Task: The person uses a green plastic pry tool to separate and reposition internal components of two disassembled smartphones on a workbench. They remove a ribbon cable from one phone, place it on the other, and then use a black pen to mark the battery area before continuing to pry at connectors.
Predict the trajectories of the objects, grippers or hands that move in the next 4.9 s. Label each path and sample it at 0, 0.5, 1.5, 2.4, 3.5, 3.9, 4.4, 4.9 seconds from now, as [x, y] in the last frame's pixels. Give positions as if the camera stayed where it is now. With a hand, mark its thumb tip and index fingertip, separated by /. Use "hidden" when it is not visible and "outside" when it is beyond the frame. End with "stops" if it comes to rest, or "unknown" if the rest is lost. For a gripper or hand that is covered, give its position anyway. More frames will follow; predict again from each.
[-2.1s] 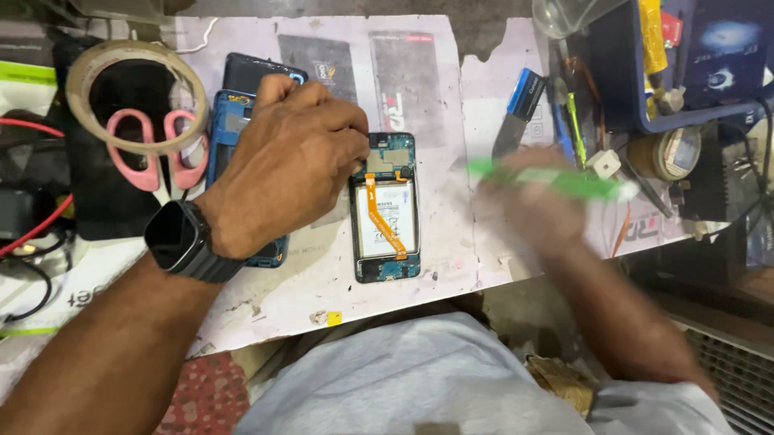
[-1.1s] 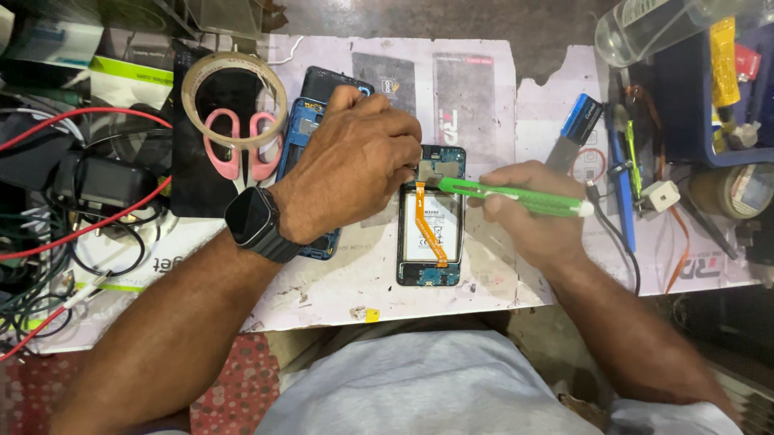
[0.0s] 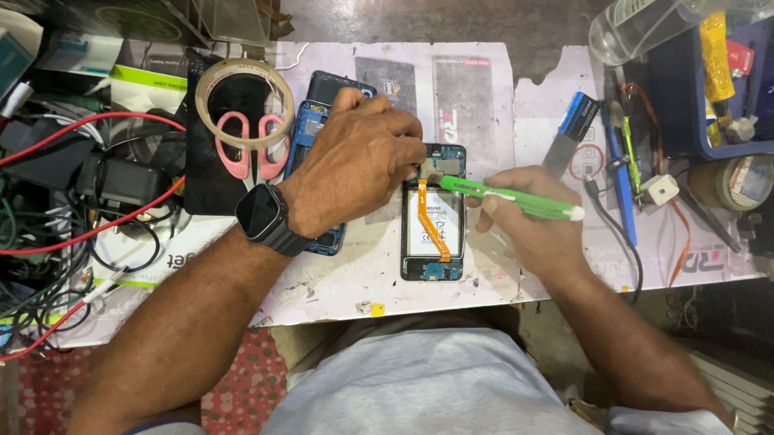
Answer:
green utility knife pry tool: [505, 197] [503, 192] [503, 157] [498, 141] [499, 147] [499, 146] [565, 275] [512, 322]
left hand: [410, 166]/[415, 163] [409, 166]/[413, 165] [408, 171]/[412, 169] [409, 167]/[412, 165] [410, 166]/[413, 164] [408, 167]/[413, 166] [412, 166]/[410, 168] [436, 214]/[446, 218]
right hand: [489, 201]/[489, 189] [490, 196]/[489, 188] [487, 171]/[482, 155] [483, 148]/[475, 145] [478, 161]/[477, 151] [483, 155]/[480, 150] [532, 276]/[533, 254] [492, 318]/[492, 306]

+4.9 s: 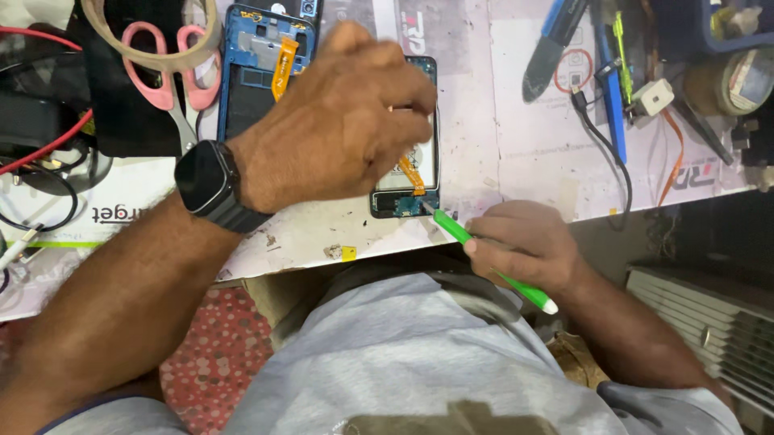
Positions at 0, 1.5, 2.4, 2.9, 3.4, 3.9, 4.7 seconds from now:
green utility knife pry tool: [490, 257] [479, 260] [477, 259] [466, 254] [466, 254] [466, 255] [510, 247]
orange ribbon cable: [405, 166] [405, 166] [405, 166] [405, 166] [405, 166] [405, 166] [422, 185]
left hand: [401, 141]/[412, 144] [406, 207]/[422, 181] [406, 209]/[422, 182] [408, 208]/[421, 182] [409, 209]/[423, 181] [408, 210]/[423, 182] [412, 209]/[430, 181]
right hand: [469, 255]/[468, 242] [467, 253]/[459, 246] [463, 251]/[457, 246] [461, 253]/[453, 247] [459, 250]/[451, 249] [459, 250]/[451, 249] [488, 245]/[494, 240]

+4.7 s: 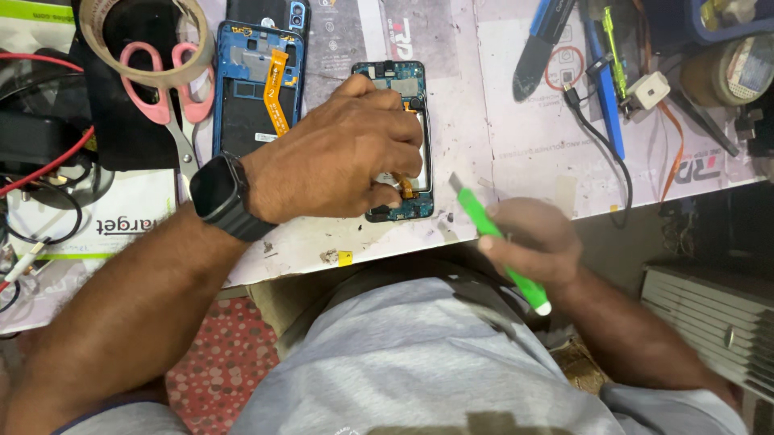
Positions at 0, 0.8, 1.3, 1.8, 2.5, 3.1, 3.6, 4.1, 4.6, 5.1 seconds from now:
green utility knife pry tool: [499, 244] [521, 237] [519, 236] [512, 230] [519, 231] [531, 185] [538, 131] [554, 190] [517, 242] [496, 253]
orange ribbon cable: [406, 186] [370, 156] [269, 118] [227, 108] hidden hidden hidden [224, 98] stops
left hand: [398, 209]/[413, 182] [377, 145]/[340, 109] [257, 107]/[244, 90] [221, 93]/[206, 79] [237, 54]/[208, 48] [322, 44]/[301, 17] [342, 119]/[333, 96] [356, 153]/[359, 125] [351, 188]/[355, 181] [378, 239]/[370, 217]
right hand: [480, 244]/[481, 238] [490, 211]/[513, 214] [488, 210]/[505, 211] [479, 205]/[500, 207] [485, 206]/[508, 206] [496, 166]/[509, 153] [484, 120]/[498, 103] [515, 187]/[522, 170] [487, 245]/[480, 228] [467, 248]/[461, 243]

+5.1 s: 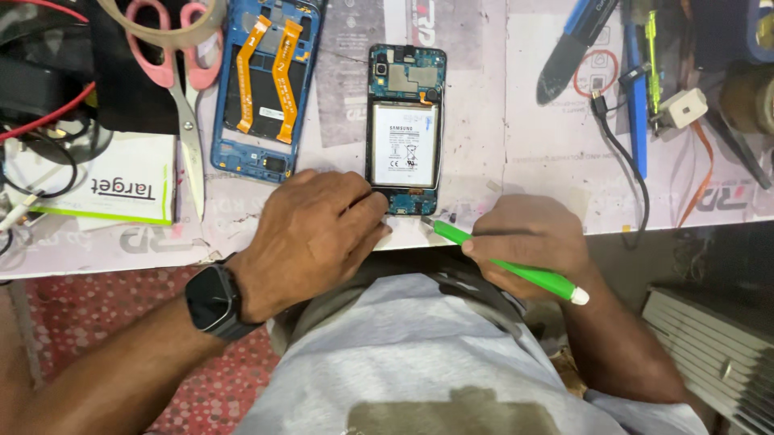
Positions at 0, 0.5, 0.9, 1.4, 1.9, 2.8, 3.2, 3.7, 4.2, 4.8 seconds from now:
green utility knife pry tool: [504, 259] [492, 272] [476, 278] [475, 277] [498, 283] [528, 271] [542, 277] [542, 286] [496, 279] [485, 277]
left hand: [386, 231]/[380, 208] [385, 226]/[373, 210] [380, 223]/[372, 206] [391, 224]/[385, 201] [393, 225]/[387, 207] [383, 228]/[393, 207] [376, 232]/[388, 212] [384, 241]/[394, 222] [381, 244]/[393, 219] [386, 247]/[392, 220]
right hand: [475, 249]/[470, 245] [461, 268]/[456, 257] [460, 273]/[447, 264] [457, 272]/[446, 265] [465, 273]/[468, 266] [498, 251]/[510, 246] [509, 262]/[515, 249] [504, 262]/[517, 253] [466, 260]/[472, 258] [454, 269]/[458, 261]

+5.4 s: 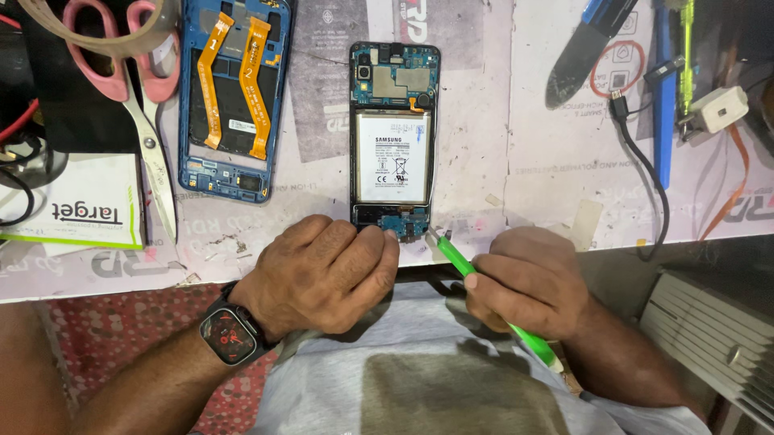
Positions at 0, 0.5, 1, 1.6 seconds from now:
green utility knife pry tool: [495, 301] [523, 308] [553, 323] [560, 311]
small blue circuit board: [404, 225] [403, 230] [421, 238] [417, 245]
left hand: [387, 259]/[389, 238] [368, 275]/[383, 254] [376, 280]/[402, 260] [382, 278]/[391, 264]
right hand: [464, 274]/[471, 275] [489, 287]/[500, 282] [520, 290]/[529, 289] [522, 282]/[539, 280]

